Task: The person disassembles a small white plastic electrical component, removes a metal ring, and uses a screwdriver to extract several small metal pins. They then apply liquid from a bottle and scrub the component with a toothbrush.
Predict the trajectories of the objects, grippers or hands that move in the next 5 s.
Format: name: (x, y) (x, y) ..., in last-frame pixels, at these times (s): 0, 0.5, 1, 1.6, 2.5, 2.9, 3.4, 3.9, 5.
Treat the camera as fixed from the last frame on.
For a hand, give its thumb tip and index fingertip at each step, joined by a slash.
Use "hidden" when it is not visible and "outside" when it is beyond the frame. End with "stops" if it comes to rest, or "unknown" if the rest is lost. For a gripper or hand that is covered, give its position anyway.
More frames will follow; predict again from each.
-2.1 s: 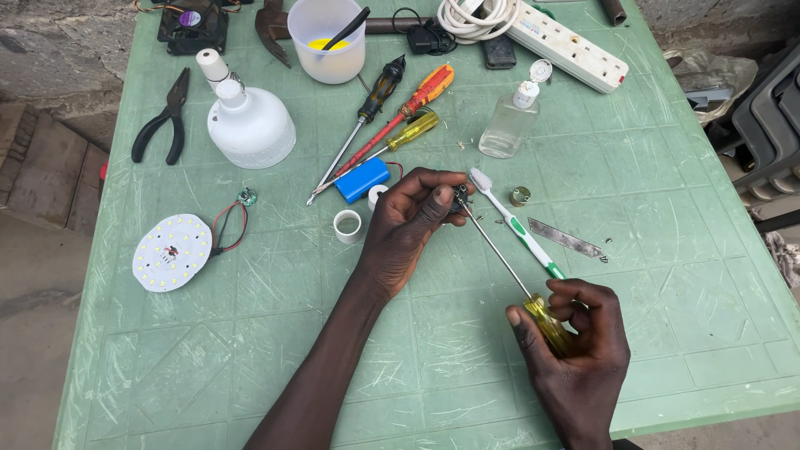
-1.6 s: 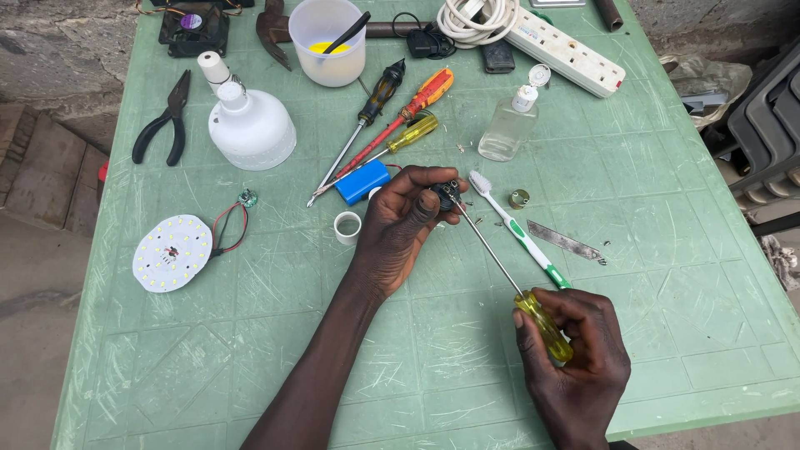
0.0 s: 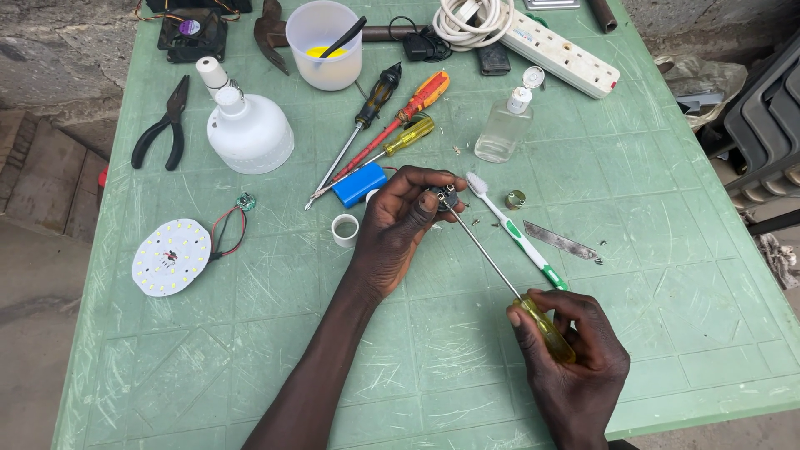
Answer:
long yellow-handled screwdriver: (520, 299) (530, 315) (527, 317) (529, 206) (549, 199) (508, 242) (515, 252) (495, 246) (523, 296)
small round black socket insert: (444, 198) (452, 203) (455, 202) (463, 210) (461, 212) (446, 197) (425, 187) (409, 175) (449, 196)
left hand: (434, 198)/(449, 182) (441, 201)/(457, 187) (440, 199)/(462, 187) (452, 202)/(471, 187) (446, 199)/(481, 188) (428, 182)/(462, 172) (409, 174)/(436, 161) (390, 168)/(414, 150) (437, 187)/(459, 177)
right hand: (513, 312)/(533, 300) (522, 316)/(537, 313) (555, 326)/(531, 321) (497, 227)/(497, 202) (508, 215)/(510, 201) (485, 253)/(493, 239) (497, 263)/(502, 262) (486, 259)/(489, 242) (517, 315)/(539, 292)

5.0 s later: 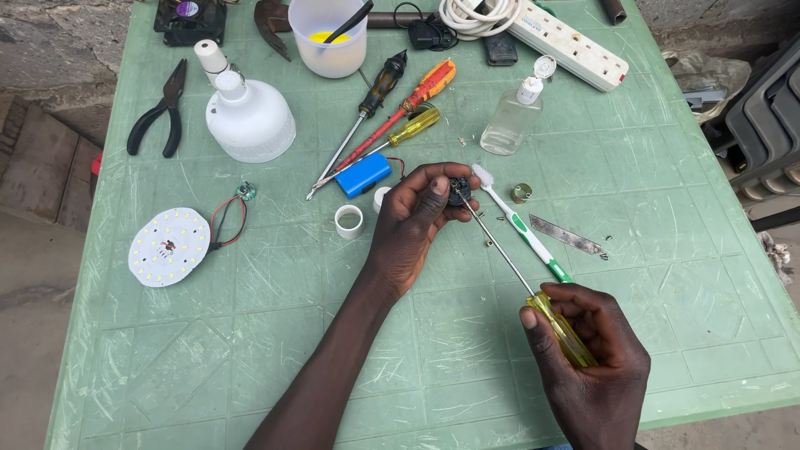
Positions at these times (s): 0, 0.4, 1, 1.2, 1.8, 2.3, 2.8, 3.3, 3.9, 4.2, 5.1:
long yellow-handled screwdriver: (532, 295) (536, 291) (542, 288) (541, 292) (547, 288) (559, 291) (566, 292) (558, 287) (560, 287) (556, 291) (535, 300)
left hand: (446, 182)/(468, 172) (451, 185)/(466, 173) (451, 187)/(463, 175) (454, 190)/(466, 177) (456, 195)/(465, 178) (463, 206)/(470, 186) (464, 207)/(472, 185) (457, 205)/(468, 180) (459, 206)/(466, 182) (459, 209)/(466, 184) (450, 195)/(465, 174)
right hand: (526, 314)/(548, 291) (529, 311)/(553, 287) (533, 309)/(554, 293) (594, 305)/(551, 326) (610, 294)/(544, 306) (582, 306)/(559, 305) (572, 310)/(576, 287) (542, 318)/(557, 284) (565, 309)/(564, 294) (553, 316)/(577, 300) (541, 333)/(561, 320)

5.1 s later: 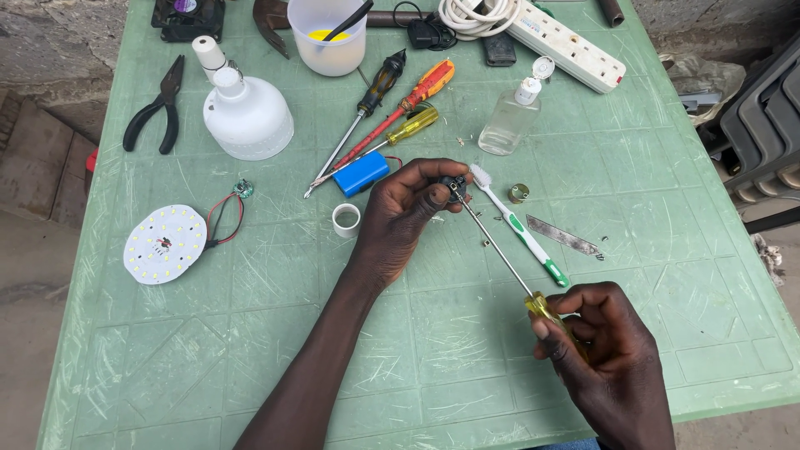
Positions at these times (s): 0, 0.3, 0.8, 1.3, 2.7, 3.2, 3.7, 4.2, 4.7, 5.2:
long yellow-handled screwdriver: (531, 295) (536, 290) (540, 306) (551, 295) (512, 229) (512, 231) (527, 221) (531, 268) (547, 263) (541, 265)
small round black socket insert: (454, 188) (455, 189) (466, 197) (475, 205) (450, 182) (454, 184) (459, 196) (450, 194) (452, 201) (454, 215)
left hand: (447, 190)/(462, 169) (445, 190)/(464, 172) (456, 204)/(471, 181) (467, 211)/(479, 189) (448, 184)/(454, 160) (444, 183)/(457, 162) (449, 189)/(461, 177) (440, 178)/(451, 181) (446, 186)/(468, 183) (465, 207)/(473, 213)
right hand: (536, 328)/(557, 315) (551, 310)/(533, 300) (547, 318)/(529, 311) (537, 314)/(558, 307) (487, 241)/(487, 235) (491, 242)/(487, 235) (512, 225)/(506, 213) (535, 291)/(536, 273) (544, 276)/(525, 253) (541, 277)/(519, 258)

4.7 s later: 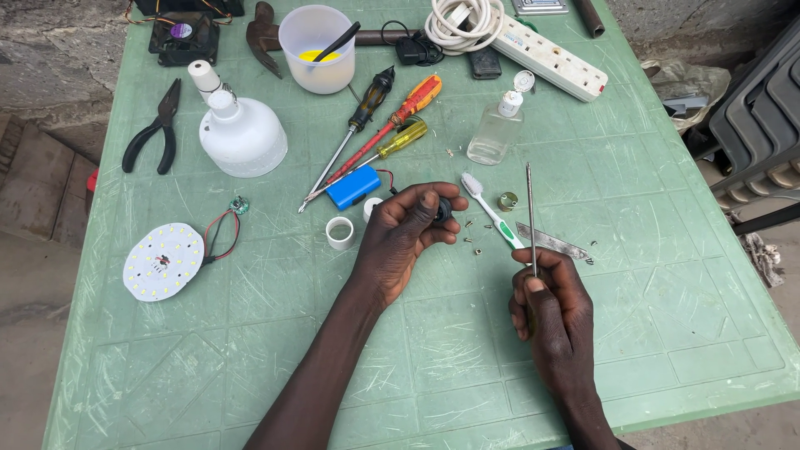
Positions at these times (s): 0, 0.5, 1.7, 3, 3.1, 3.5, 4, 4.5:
small round black socket insert: (441, 210) (444, 223) (444, 220) (433, 194) (426, 188) (430, 197) (448, 201) (453, 200)
left hand: (434, 196)/(456, 192) (455, 215)/(463, 221) (441, 216)/(468, 210) (430, 198)/(452, 175) (428, 196)/(444, 166) (432, 208)/(450, 180) (445, 212)/(458, 181) (449, 208)/(448, 190)

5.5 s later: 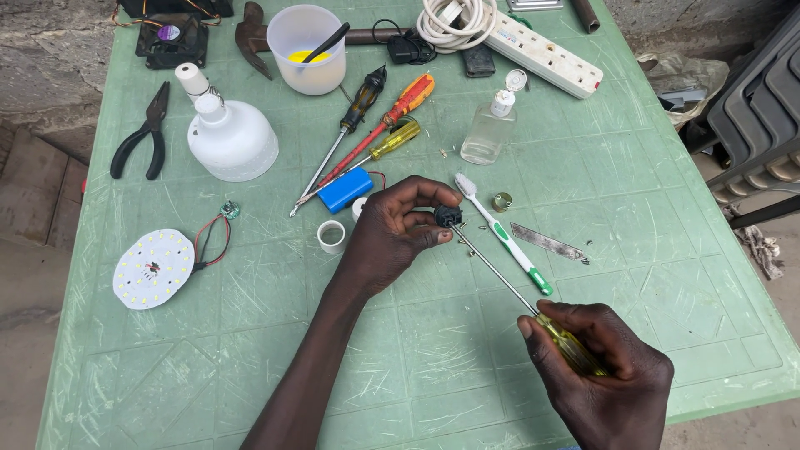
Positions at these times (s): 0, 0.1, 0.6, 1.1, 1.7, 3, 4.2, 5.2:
long yellow-handled screwdriver: (535, 312) (533, 310) (546, 301) (539, 301) (556, 298) (573, 241) (554, 278) (507, 225)
small round black socket insert: (448, 216) (450, 220) (455, 239) (458, 245) (442, 220) (467, 231) (464, 226) (460, 228)
left hand: (455, 237)/(454, 202) (457, 240)/(458, 208) (463, 264)/(479, 224) (462, 260)/(482, 232) (463, 243)/(456, 206) (489, 253)/(489, 206) (483, 247)/(474, 217) (462, 246)/(476, 213)
right hand: (524, 325)/(542, 315) (522, 321)/(537, 312) (543, 323)/(555, 305) (532, 317)/(544, 303) (567, 304)/(547, 309) (538, 235)/(544, 233) (531, 289)/(538, 269) (470, 238)/(489, 205)

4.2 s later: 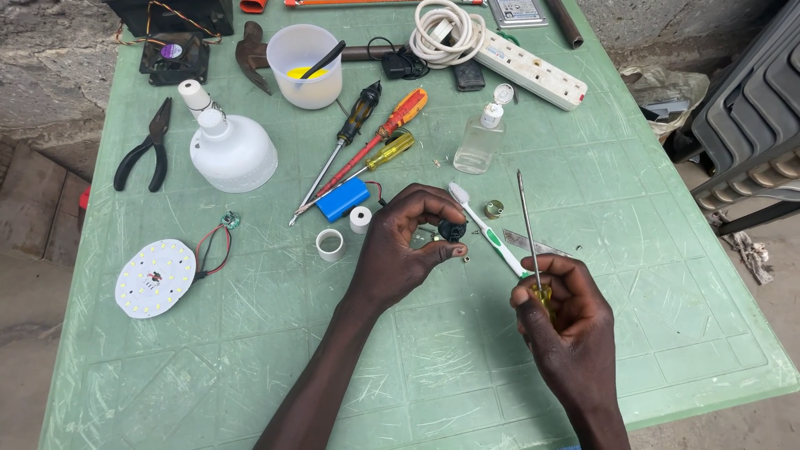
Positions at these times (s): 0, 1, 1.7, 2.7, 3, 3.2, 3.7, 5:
long yellow-handled screwdriver: (538, 278) (493, 228) (577, 251) (541, 235) stops
small round black socket insert: (451, 229) (449, 232) (406, 200) (410, 201) (418, 204) (428, 206) stops
clear bottle with white flip cap: (479, 144) (479, 144) (479, 144) (479, 144) (479, 144) (479, 144) (510, 146) (480, 165)
left hand: (470, 249)/(461, 220) (451, 249)/(464, 217) (420, 214)/(411, 182) (412, 212)/(417, 176) (428, 222)/(421, 191) (441, 219)/(427, 184) (440, 214)/(437, 183) (437, 212)/(435, 187)
right hand: (517, 289)/(524, 270) (458, 241)/(476, 209) (573, 257)/(575, 232) (578, 224)/(582, 218) (560, 201)/(575, 183) (485, 174)/(526, 108) (495, 164)/(501, 124) (479, 172)/(465, 150)

